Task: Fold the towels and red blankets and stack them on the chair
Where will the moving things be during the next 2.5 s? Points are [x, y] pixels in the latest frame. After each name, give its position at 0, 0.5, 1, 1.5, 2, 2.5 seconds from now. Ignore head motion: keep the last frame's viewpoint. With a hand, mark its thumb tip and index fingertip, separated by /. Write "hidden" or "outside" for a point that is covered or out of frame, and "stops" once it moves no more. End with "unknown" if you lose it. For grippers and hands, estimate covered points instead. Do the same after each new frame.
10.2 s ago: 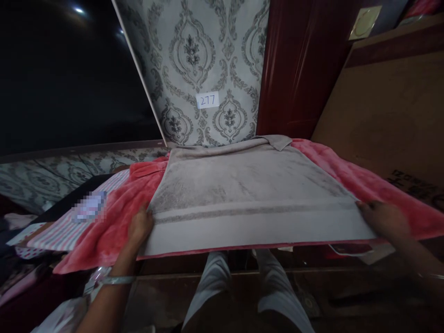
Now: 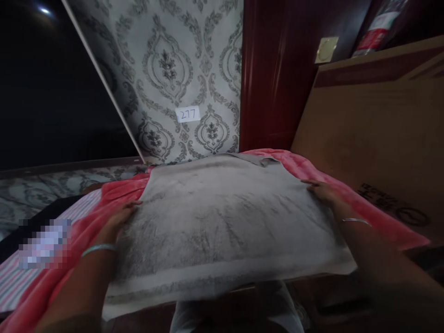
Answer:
gray towel: [223, 222] [231, 218] [231, 219] [220, 221] [212, 227] [207, 231]
left hand: [136, 205]/[139, 204] [170, 208]/[173, 208] [165, 201]/[170, 200] [171, 194]/[167, 195] [157, 179]/[154, 182] [145, 172]/[136, 179]
right hand: [308, 187]/[304, 183] [282, 193]/[277, 194] [277, 191]/[273, 188] [272, 197]/[268, 188] [264, 196]/[260, 191] [249, 205]/[244, 199]

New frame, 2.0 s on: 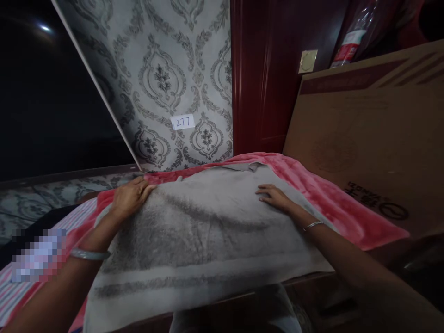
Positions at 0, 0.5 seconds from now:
left hand: [153, 186]/[151, 189] [141, 180]/[132, 187]
right hand: [258, 199]/[255, 194] [244, 208]/[240, 203]

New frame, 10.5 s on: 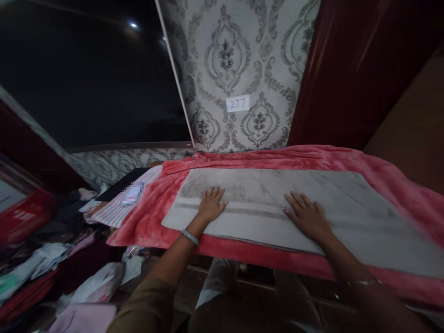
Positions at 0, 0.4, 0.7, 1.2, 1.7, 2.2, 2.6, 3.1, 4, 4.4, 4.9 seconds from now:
gray towel: [281, 205] [281, 205] [277, 203] [276, 205] [271, 206] [308, 203] [302, 206] [305, 209] [302, 214] stops
left hand: [224, 202]/[223, 190] [183, 201]/[182, 194] [167, 203]/[172, 206] [176, 205]/[175, 205] [180, 191]/[183, 187] [277, 191]/[279, 184] [225, 176]/[222, 172] [231, 182]/[230, 175] [235, 181]/[231, 172] stops
right hand: [285, 210]/[284, 198] [285, 211]/[283, 198] [286, 212]/[285, 199] [284, 209]/[283, 198] [285, 209]/[283, 197] [286, 191]/[273, 191] [273, 193]/[270, 192] [278, 194]/[279, 199] [274, 165]/[275, 171] [277, 172]/[277, 175] [273, 179]/[279, 168]

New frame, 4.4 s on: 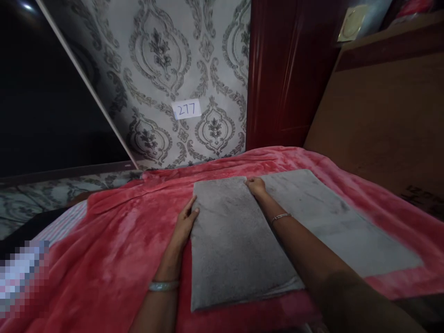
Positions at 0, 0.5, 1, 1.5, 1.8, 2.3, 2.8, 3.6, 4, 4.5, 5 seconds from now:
left hand: [200, 209]/[197, 197] [202, 211]/[197, 196] [202, 208]/[195, 196] [204, 248]/[190, 220] [198, 236]/[192, 214] [218, 230]/[216, 211] [229, 199]/[224, 187] [211, 196]/[215, 187] [224, 196]/[227, 185] [261, 240]/[263, 214] [247, 255]/[254, 231]
right hand: [244, 183]/[244, 186] [241, 194]/[245, 180] [263, 221]/[263, 203] [265, 234]/[262, 216] [260, 228]/[258, 206] [241, 244]/[241, 219] [242, 244]/[241, 220] [239, 268]/[218, 247] [239, 194]/[228, 185] [240, 189]/[232, 184] [227, 188]/[219, 181]

